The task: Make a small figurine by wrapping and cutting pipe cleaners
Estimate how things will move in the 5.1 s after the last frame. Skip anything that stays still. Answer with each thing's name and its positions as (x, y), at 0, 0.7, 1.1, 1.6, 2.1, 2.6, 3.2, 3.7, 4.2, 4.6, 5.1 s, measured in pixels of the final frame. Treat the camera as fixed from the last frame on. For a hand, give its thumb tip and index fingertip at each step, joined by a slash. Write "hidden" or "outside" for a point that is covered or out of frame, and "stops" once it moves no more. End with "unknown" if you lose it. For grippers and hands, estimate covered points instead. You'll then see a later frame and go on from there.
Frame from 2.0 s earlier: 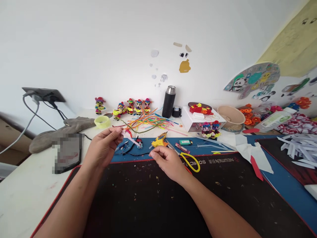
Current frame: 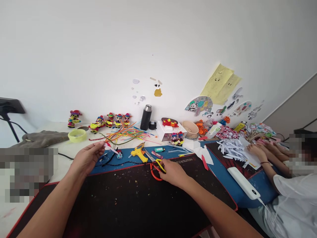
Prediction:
scissors with red and yellow handles: (156, 167) (157, 169) (169, 174) (138, 184) (131, 201) (132, 200) (129, 204) (116, 196) (117, 193) (115, 186) (112, 182)
left hand: (105, 143)/(104, 143) (108, 143)/(107, 144) (107, 142)/(106, 144) (107, 142)/(106, 145) (107, 141)/(107, 143) (111, 142)/(111, 146) (111, 142)/(111, 144) (109, 142)/(109, 144) (109, 142)/(109, 143) (108, 141)/(107, 143) (106, 141)/(106, 143)
right hand: (160, 173)/(161, 167) (161, 177)/(160, 166) (166, 177)/(166, 173) (131, 200)/(137, 186) (130, 208)/(128, 195) (129, 195)/(130, 193) (125, 206)/(128, 198) (110, 211)/(121, 195) (108, 199)/(110, 188) (112, 181)/(110, 180) (110, 176)/(106, 175)

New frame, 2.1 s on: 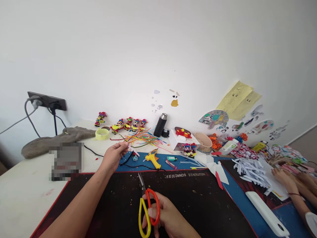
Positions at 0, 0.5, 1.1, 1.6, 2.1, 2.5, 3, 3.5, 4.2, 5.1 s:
scissors with red and yellow handles: (147, 204) (148, 202) (146, 206) (138, 194) (138, 192) (135, 185) (132, 181) (133, 178) stops
right hand: (146, 210)/(142, 198) (146, 197)/(144, 197) (143, 207)/(143, 200) (133, 207)/(138, 195) (131, 196)/(128, 186) (133, 180)/(128, 179) (131, 174)/(125, 174) (132, 172)/(126, 172) (132, 170)/(126, 171) (131, 169)/(125, 171)

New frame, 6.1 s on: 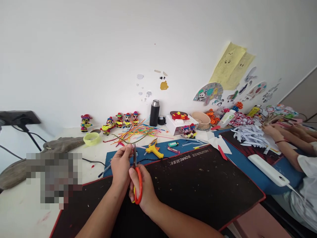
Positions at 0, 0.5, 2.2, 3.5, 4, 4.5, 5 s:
scissors with red and yellow handles: (136, 175) (136, 175) (137, 176) (124, 192) stops
pale pink pipe cleaner: (133, 148) (134, 149) (128, 146) (135, 145) (143, 151) stops
left hand: (132, 144)/(132, 147) (134, 146)/(133, 148) (128, 143)/(128, 147) (136, 143)/(133, 146) (143, 147)/(141, 151) (147, 148)/(144, 153) (148, 149)/(144, 153)
right hand: (131, 168)/(131, 174) (126, 171)/(130, 173) (127, 170)/(128, 173) (142, 156)/(140, 160) (143, 151)/(142, 154) (144, 153)/(144, 156) (146, 151)/(146, 154)

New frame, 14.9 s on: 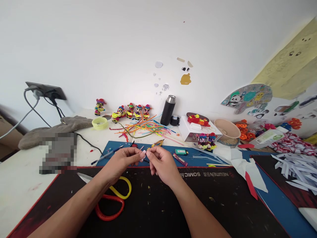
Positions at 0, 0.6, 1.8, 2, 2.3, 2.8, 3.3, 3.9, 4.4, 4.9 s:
pale pink pipe cleaner: (145, 152) (137, 148) (141, 152) (144, 153) (145, 156) (145, 156) (140, 150) (120, 136) (122, 139) (124, 139)
short pale pink pipe cleaner piece: hidden (144, 160) (139, 171) stops
left hand: (147, 155)/(143, 160) (141, 145)/(137, 151) (145, 153)/(141, 149) (146, 156)/(141, 150) (148, 158)/(143, 153) (147, 154)/(144, 151) (143, 151)/(142, 146) (121, 132)/(118, 135) (125, 134)/(122, 138) (126, 135)/(124, 139)
right hand: (145, 151)/(146, 156) (144, 157)/(144, 161) (145, 155)/(143, 158) (147, 152)/(145, 155) (146, 153)/(145, 157) (146, 153)/(146, 157) (146, 152)/(147, 156) (148, 149)/(149, 154) (143, 151)/(142, 152) (142, 148)/(142, 148)

